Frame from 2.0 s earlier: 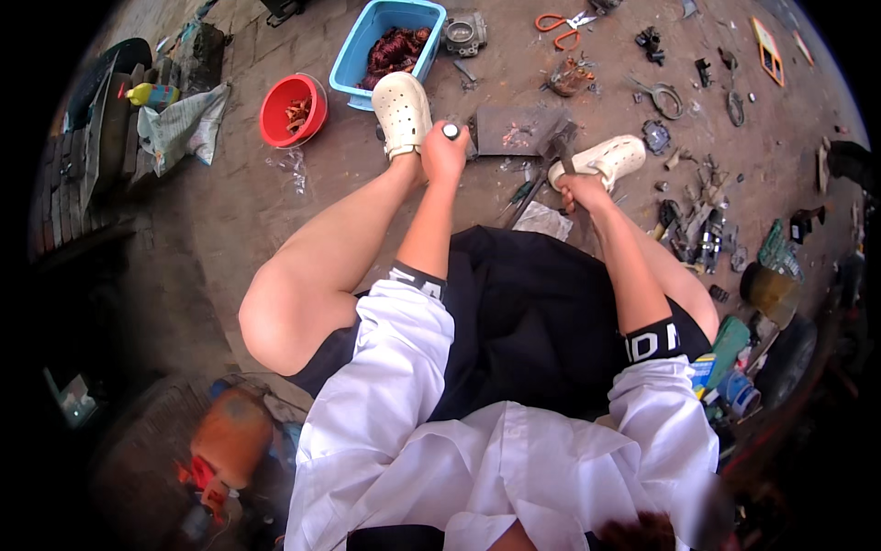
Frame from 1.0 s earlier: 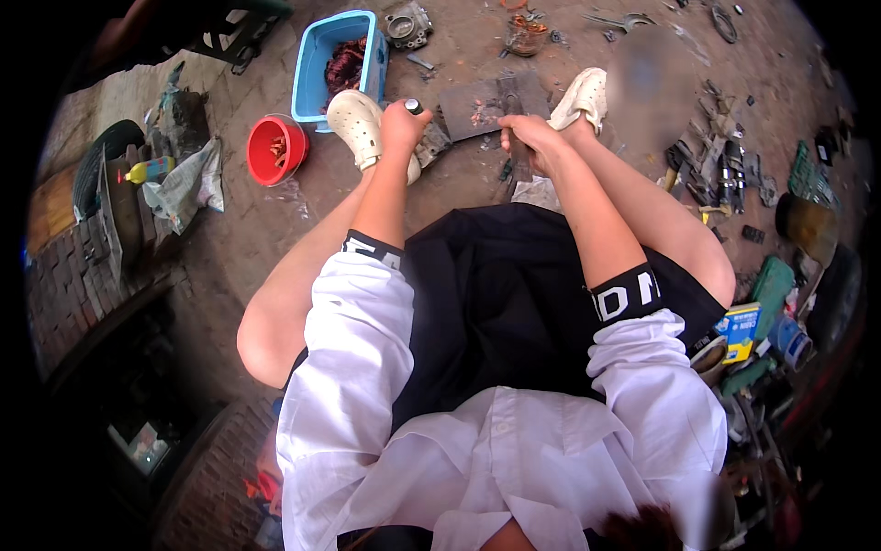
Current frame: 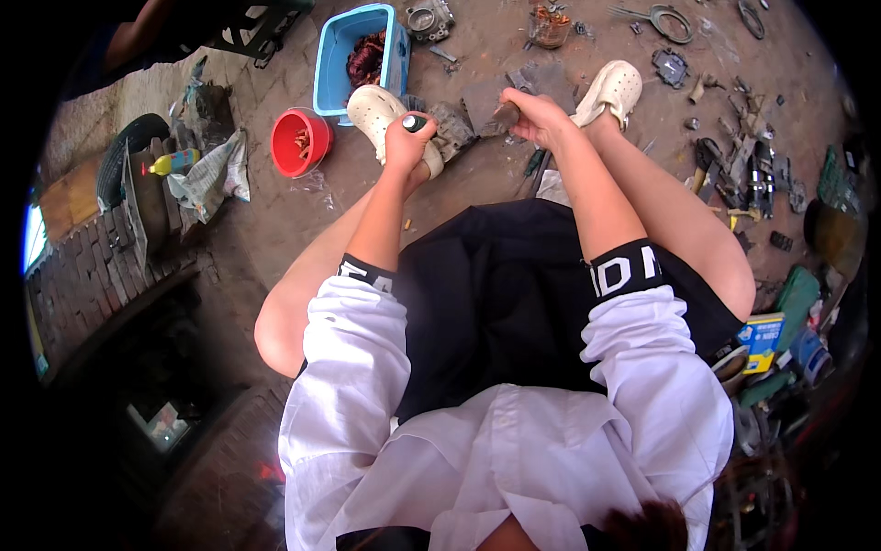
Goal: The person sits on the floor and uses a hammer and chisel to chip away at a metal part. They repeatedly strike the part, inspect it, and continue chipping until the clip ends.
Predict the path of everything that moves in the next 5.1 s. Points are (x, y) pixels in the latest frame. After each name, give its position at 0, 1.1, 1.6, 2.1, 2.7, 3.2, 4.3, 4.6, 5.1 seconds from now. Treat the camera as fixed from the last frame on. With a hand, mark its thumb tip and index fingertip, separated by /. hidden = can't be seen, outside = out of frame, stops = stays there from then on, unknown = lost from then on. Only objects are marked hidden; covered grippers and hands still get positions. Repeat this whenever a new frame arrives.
heavy hammer with dark handle: (512, 105) (517, 105) (516, 103) (511, 103) (505, 105) (546, 116) (462, 85) (523, 97) (537, 123)
green-handled screwdriver chisel: (412, 124) (410, 128) (416, 124) (413, 122) (426, 118) (433, 131) (455, 121) (472, 125) (494, 120)
left hand: (434, 122)/(432, 122) (433, 127)/(431, 127) (438, 124)/(435, 124) (436, 122)/(432, 123) (443, 119)/(436, 120) (449, 124)/(442, 127) (466, 124)/(455, 125) (483, 129)/(467, 129) (500, 128)/(482, 123)
right hand: (500, 93)/(500, 101) (504, 91)/(502, 97) (505, 93)/(501, 97) (504, 91)/(505, 98) (501, 92)/(501, 100) (527, 96)/(529, 98) (454, 154)/(474, 147) (488, 144)/(510, 160) (518, 164)/(532, 186)

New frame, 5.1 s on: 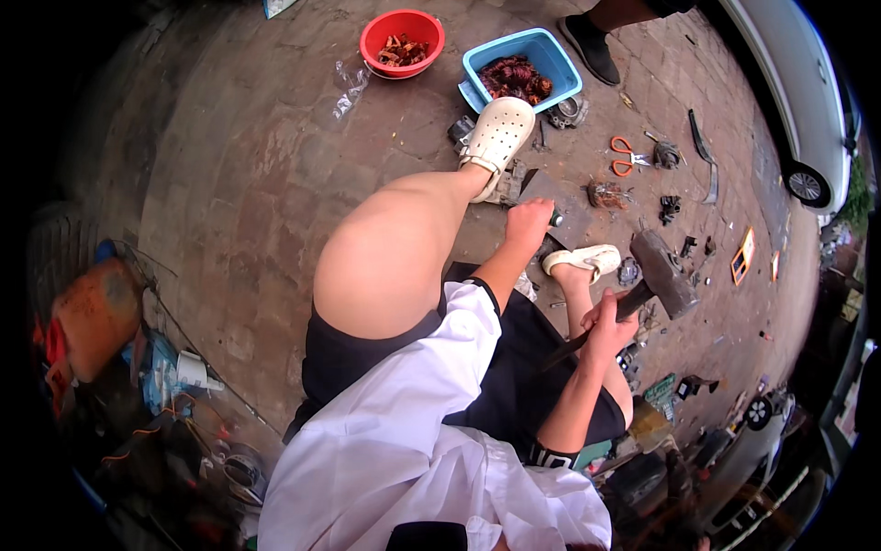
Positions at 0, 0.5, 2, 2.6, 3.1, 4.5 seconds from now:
heavy hammer with dark handle: (647, 287) (635, 288) (627, 247) (597, 240) (606, 280) (684, 341)
green-handled screwdriver chisel: (552, 218) (553, 214) (539, 209) (536, 206) (510, 200) (517, 199)
left hand: (547, 224)/(545, 212) (547, 220)/(545, 209) (543, 216)/(537, 206) (532, 212)/(527, 204) (522, 208)/(518, 192) (525, 208)/(523, 196)
right hand: (612, 287)/(607, 303) (601, 296)/(598, 309) (604, 263)/(603, 271) (573, 258)/(573, 264) (581, 292)/(577, 300) (646, 305)/(655, 298)

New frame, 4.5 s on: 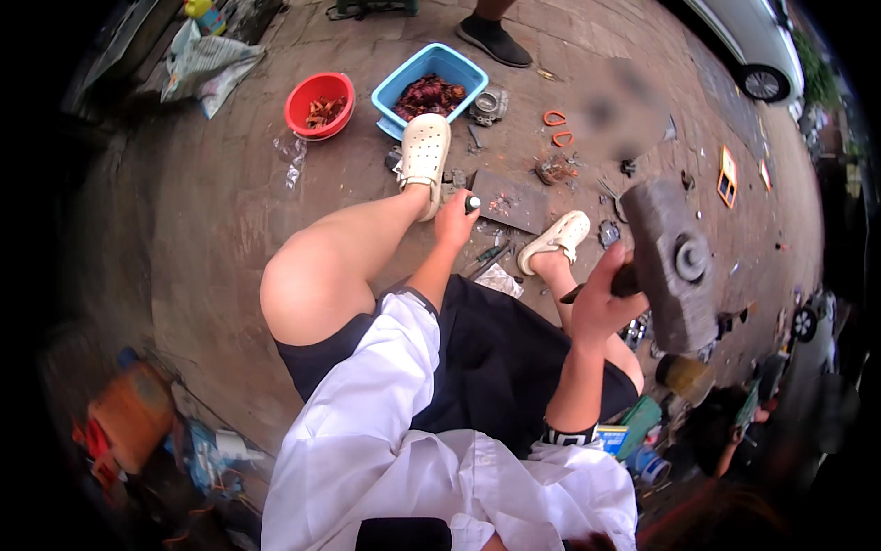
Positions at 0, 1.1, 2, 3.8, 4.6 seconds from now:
heavy hammer with dark handle: (652, 271) (548, 228) (688, 228) (477, 264) (487, 264)
left hand: (476, 209)/(470, 199) (473, 213)/(468, 191) (448, 265)/(440, 258) (442, 209)/(425, 203) (433, 227)/(431, 230)
right hand: (596, 250)/(604, 240) (538, 247)/(543, 252) (623, 202)/(615, 223) (470, 258)/(466, 270) (474, 261)/(472, 267)

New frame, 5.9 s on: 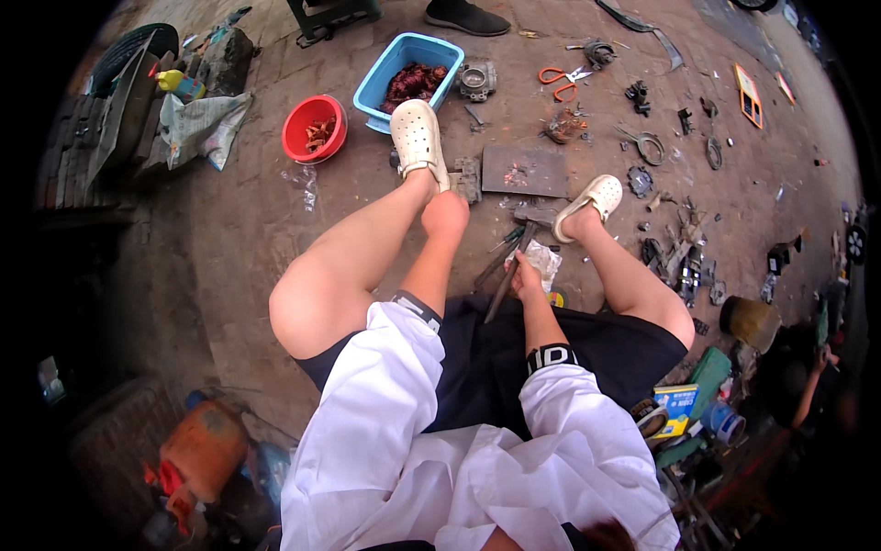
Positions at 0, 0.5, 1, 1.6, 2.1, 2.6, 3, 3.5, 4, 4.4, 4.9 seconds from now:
heavy hammer with dark handle: (524, 241) (511, 242) (482, 171) (461, 206) (486, 251) (520, 238) (535, 221) stops
green-handled screwdriver chisel: hidden hidden hidden (462, 175) (461, 190) (461, 190) (441, 185) (458, 159) (464, 191) (468, 215) (472, 241)
left hand: (460, 200)/(449, 206) (444, 193)/(441, 194) (443, 192)/(440, 194) (444, 205)/(438, 201) (450, 214)/(445, 214) (466, 242)/(463, 246) (490, 253)/(492, 257) (500, 246)/(503, 249) (500, 232)/(503, 237) (489, 231)/(498, 236) (459, 262)/(466, 263)
right hand: (518, 250)/(512, 257) (507, 230)/(501, 243) (485, 200)/(484, 215) (461, 225)/(468, 241) (482, 222)/(480, 242) (517, 224)/(528, 227) (444, 183)/(448, 191) (452, 131)/(462, 146) (475, 177)/(486, 187) (476, 185)/(483, 198) (464, 243)/(466, 251)

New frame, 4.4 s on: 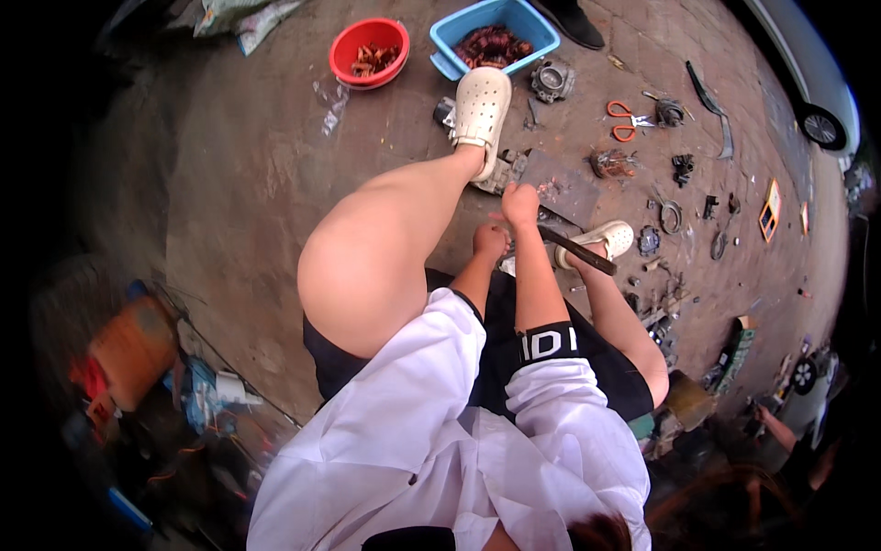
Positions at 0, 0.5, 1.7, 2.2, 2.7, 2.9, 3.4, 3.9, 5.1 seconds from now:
heavy hammer with dark handle: (553, 240) (553, 240) (553, 240) (535, 245) (535, 244) (534, 241) (529, 232) (525, 236) (554, 162)
green-handled screwdriver chisel: (489, 205) (479, 230) (452, 219) (469, 217) (453, 169) (465, 190) (465, 190) (465, 190) (467, 174)
grimy cast metal part: (501, 171) (501, 171) (501, 171) (487, 198) (488, 176) (478, 180) stops
left hand: (499, 227)/(506, 236) (457, 245)/(464, 249) (468, 208)/(464, 212) (463, 237)/(460, 238) (437, 171)/(435, 160) (418, 173)/(423, 148) (326, 276)/(336, 263) (488, 276)/(482, 267) (473, 163)/(474, 176)
right hand: (510, 181)/(511, 195) (471, 229)/(469, 237) (557, 249)/(536, 240) (546, 232)/(543, 232) (546, 227)/(542, 231) (546, 227)/(543, 230) (542, 222)/(540, 226) (537, 223)/(532, 225) (528, 194)/(524, 199)

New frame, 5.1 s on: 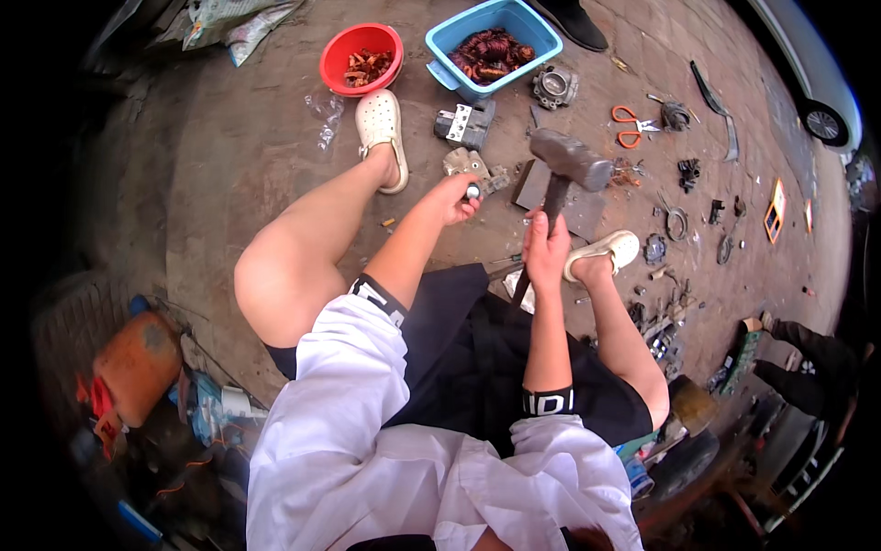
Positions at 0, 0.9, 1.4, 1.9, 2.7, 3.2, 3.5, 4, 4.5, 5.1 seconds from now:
heavy hammer with dark handle: (562, 179) (492, 208) (529, 176) (518, 181) (592, 183) (561, 199) (565, 197) (554, 200) (522, 205) (505, 216)
green-handled screwdriver chisel: (471, 191) (460, 183) (455, 202) (447, 219) (456, 210) (430, 200) (424, 196) (452, 208) (439, 213) (489, 211)
grimy cast metal part: (475, 172) (475, 172) (475, 172) (475, 172) (475, 172) (475, 172) (475, 172) (475, 172) (455, 196) (495, 194)
left hand: (477, 178)/(479, 192) (471, 173)/(469, 179) (459, 187)/(455, 195) (449, 204)/(440, 210) (455, 191)/(441, 201) (422, 206)/(407, 205) (411, 205)/(403, 204) (458, 204)/(453, 204) (442, 206)/(434, 210) (480, 211)/(468, 214)
right hand: (535, 215)/(531, 219) (487, 225)/(496, 236) (512, 208)/(517, 213) (506, 209)/(506, 221) (575, 205)/(557, 214) (547, 218)/(532, 232) (551, 216)/(534, 229) (545, 229)/(536, 236) (512, 229)/(503, 243) (500, 237)/(492, 252)

